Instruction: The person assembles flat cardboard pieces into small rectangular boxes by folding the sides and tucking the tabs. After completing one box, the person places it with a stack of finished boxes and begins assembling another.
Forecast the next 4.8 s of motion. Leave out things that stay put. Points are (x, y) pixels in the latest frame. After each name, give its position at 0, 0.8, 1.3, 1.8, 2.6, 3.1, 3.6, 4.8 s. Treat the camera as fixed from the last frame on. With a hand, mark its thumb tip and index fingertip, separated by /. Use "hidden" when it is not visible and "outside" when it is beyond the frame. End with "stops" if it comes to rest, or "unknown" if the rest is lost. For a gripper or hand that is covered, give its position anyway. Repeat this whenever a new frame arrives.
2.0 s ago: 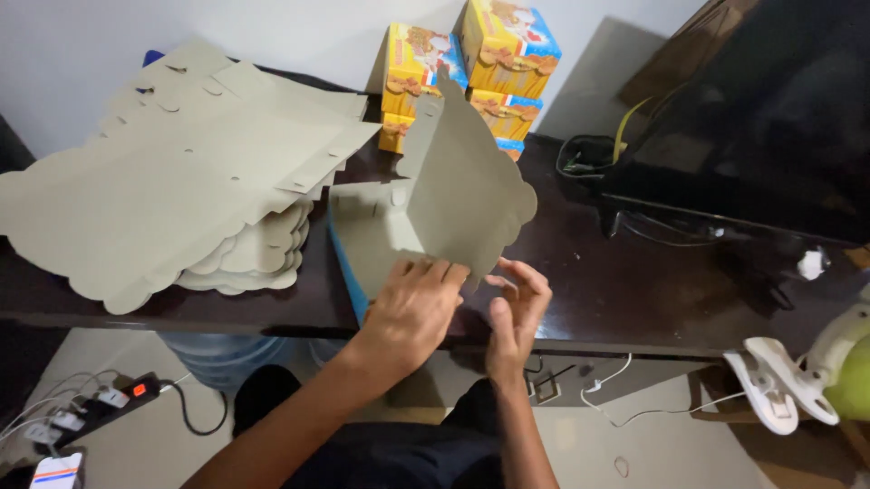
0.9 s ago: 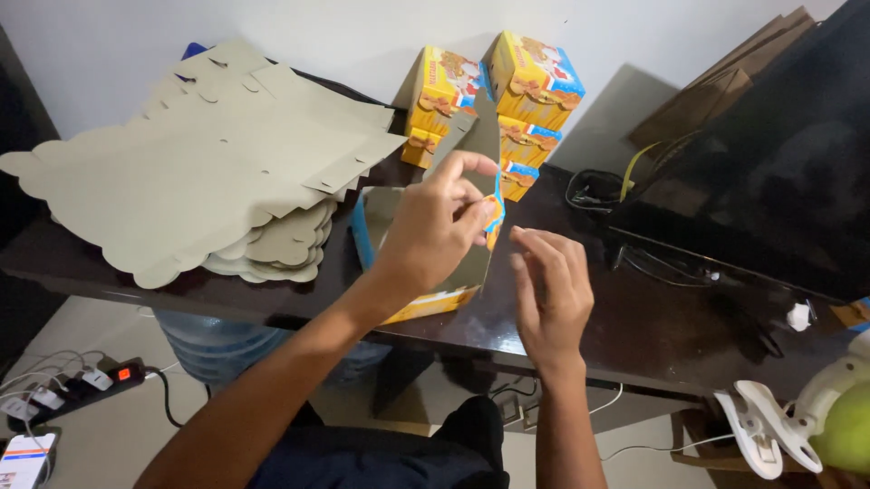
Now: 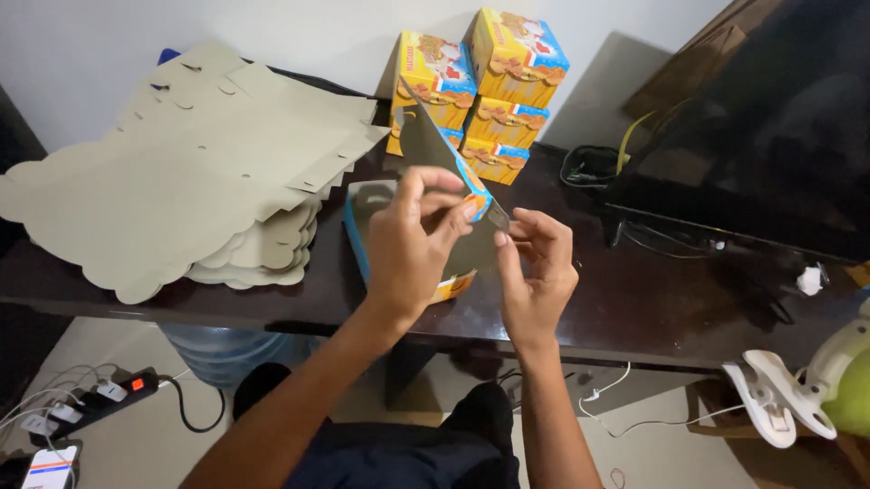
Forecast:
yellow and blue martabak box: (424, 217) (414, 221) (413, 225) (413, 225) (414, 222) (413, 220) (438, 246) (448, 236)
left hand: (475, 203)/(457, 187) (476, 234)/(473, 230) (481, 239)/(473, 235) (475, 243)/(468, 237) (485, 250)/(462, 226) (452, 234)/(434, 223) (427, 250)/(420, 249) (448, 153)/(444, 117)
right hand: (504, 233)/(522, 217) (493, 232)/(497, 235) (485, 236)/(495, 240) (485, 236)/(492, 242) (486, 256)/(483, 232) (456, 292)/(461, 258) (470, 283)/(478, 254) (464, 305)/(493, 281)

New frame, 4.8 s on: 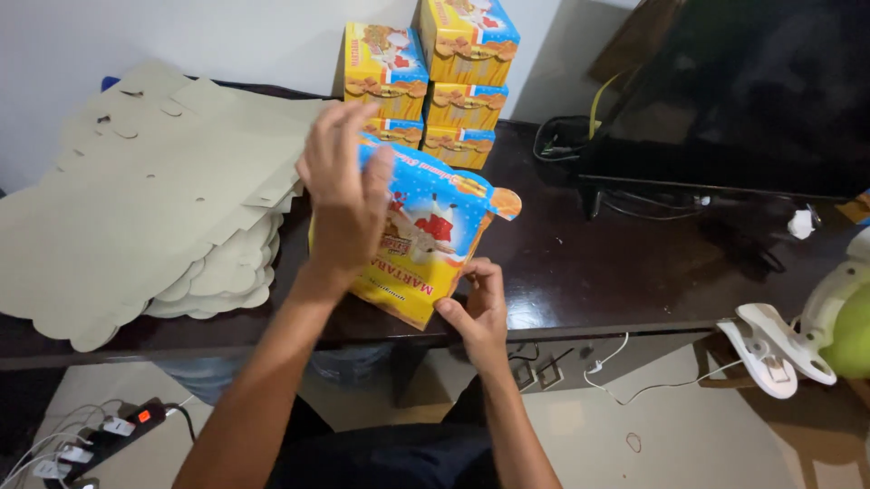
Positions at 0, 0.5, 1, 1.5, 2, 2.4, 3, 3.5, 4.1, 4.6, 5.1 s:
yellow and blue martabak box: (405, 234) (389, 237) (390, 244) (382, 256) (374, 256) (361, 249) (369, 256) (376, 255) (393, 252) (393, 250) (387, 261)
left hand: (382, 150)/(376, 110) (513, 186)/(490, 198) (515, 186)/(489, 196) (493, 184)/(476, 177) (482, 170)/(469, 171) (469, 213)/(457, 198) (481, 230)/(459, 235) (470, 245)/(468, 250) (492, 244)/(489, 250) (500, 249)/(494, 257) (508, 258)/(488, 245)
right hand: (436, 300)/(464, 272) (467, 239)/(471, 211) (495, 234)/(492, 233) (492, 245)/(490, 251) (490, 242)/(488, 249) (473, 244)/(486, 243) (477, 268)/(487, 276) (484, 267)/(497, 270) (514, 263)/(530, 276) (508, 263)/(534, 264) (503, 254)/(565, 234)

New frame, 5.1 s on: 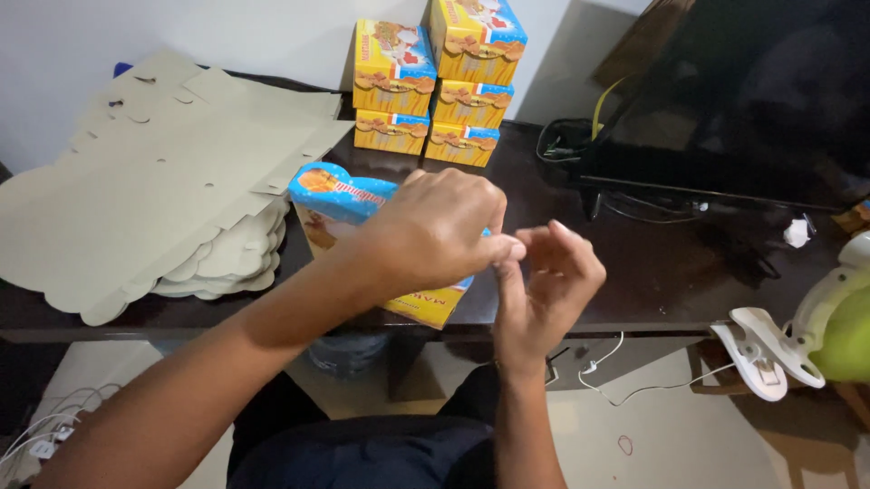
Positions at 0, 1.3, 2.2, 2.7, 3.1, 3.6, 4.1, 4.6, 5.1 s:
yellow and blue martabak box: (391, 247) (377, 240) (446, 246) (437, 252) (440, 254) (446, 253) (429, 230) (405, 225) (403, 217)
left hand: (508, 248)/(490, 235) (481, 214)/(467, 209) (419, 280)/(445, 260) (439, 235)/(452, 194) (432, 236)/(450, 196) (429, 248)/(447, 177) (440, 241)/(434, 183) (345, 215)/(295, 160) (422, 304)/(404, 242)
right hand: (504, 243)/(564, 225) (470, 236)/(470, 242) (455, 257)/(447, 237) (415, 239)/(407, 206) (426, 235)/(419, 206) (438, 233)/(430, 209) (453, 232)/(445, 239) (492, 225)/(502, 212) (487, 267)/(482, 244)

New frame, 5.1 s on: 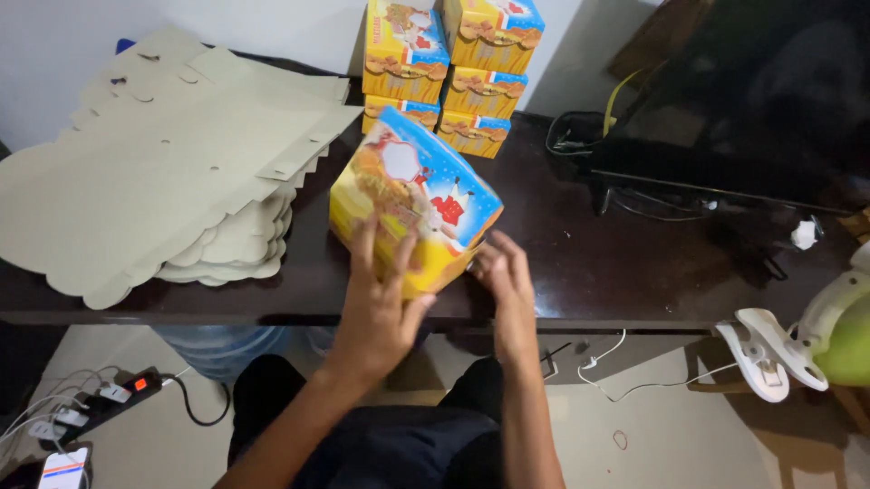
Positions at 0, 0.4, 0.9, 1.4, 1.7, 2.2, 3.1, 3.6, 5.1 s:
yellow and blue martabak box: (415, 204) (391, 206) (390, 199) (408, 203) (416, 201) (411, 208) (399, 198) (406, 204) (398, 194)
left hand: (431, 293)/(417, 230) (354, 256)/(311, 201) (414, 208)/(316, 125) (415, 230)/(339, 132) (410, 226)/(333, 133) (351, 164)/(354, 144) (337, 159)/(339, 134) (325, 161)/(354, 139) (359, 191)/(355, 152)
right hand: (498, 257)/(493, 234) (485, 263)/(522, 229) (417, 256)/(465, 157) (443, 199)/(472, 148) (484, 180)/(473, 176) (484, 188)/(477, 199) (466, 206)/(479, 154) (441, 230)/(473, 165) (432, 243)/(456, 192)

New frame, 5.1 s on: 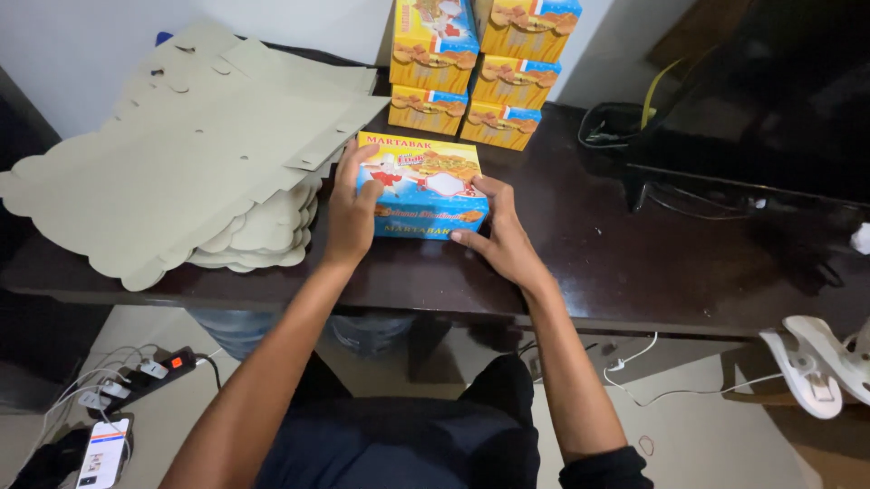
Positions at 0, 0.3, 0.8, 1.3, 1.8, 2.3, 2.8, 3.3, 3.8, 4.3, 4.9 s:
yellow and blue martabak box: (420, 185) (424, 189) (436, 197) outside outside outside stops
left hand: (381, 182)/(378, 142) (410, 211)/(375, 152) (419, 266)/(398, 183) (418, 39)/outside (469, 26)/outside (487, 64)/outside (420, 283)/(413, 221) (407, 284)/(392, 228) (400, 283)/(380, 243) (400, 282)/(379, 246) (362, 157)/(346, 153)
right hand: (453, 235)/(480, 184) (455, 233)/(482, 176) (506, 202)/(485, 167) (505, 192)/(486, 177) (509, 191)/(487, 175) (510, 189)/(490, 173) (488, 201)/(481, 201) (463, 231)/(454, 232) (459, 250)/(452, 235) stops

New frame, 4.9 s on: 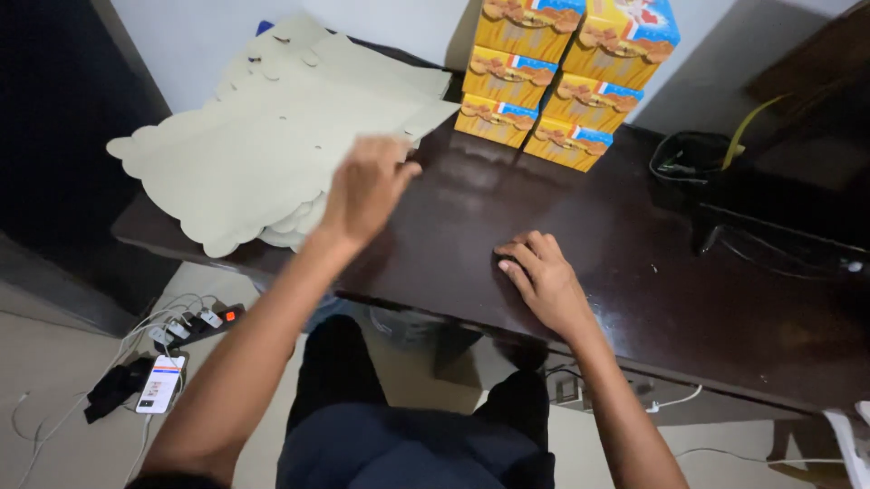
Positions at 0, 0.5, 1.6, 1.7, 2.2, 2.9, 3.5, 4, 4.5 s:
yellow and blue martabak box: (529, 23) (529, 23) (529, 23) (529, 23) outside outside (550, 40) stops
flat die-cut cardboard box blank: (279, 136) (276, 136) (480, 268) (481, 270) (474, 262) (474, 262) (473, 257) (489, 254) (490, 255)
yellow and blue martabak box: (624, 38) (624, 38) (624, 38) (624, 38) (653, 28) (639, 20) (644, 63) stops
left hand: (421, 166)/(407, 159) (367, 146)/(364, 144) (535, 366)/(556, 343) (559, 365)/(564, 321) (558, 41)/outside (503, 23)/outside (464, 360)/(514, 300) (490, 292)/(515, 258) (570, 381)/(599, 379)
right hand: (502, 265)/(498, 255) (503, 265)/(496, 255) (611, 385)/(606, 359) (619, 354)/(613, 343) (696, 61)/(713, 56) (660, 51)/(681, 41) (611, 391)/(586, 302) (633, 346)/(632, 341) (623, 328)/(645, 286)

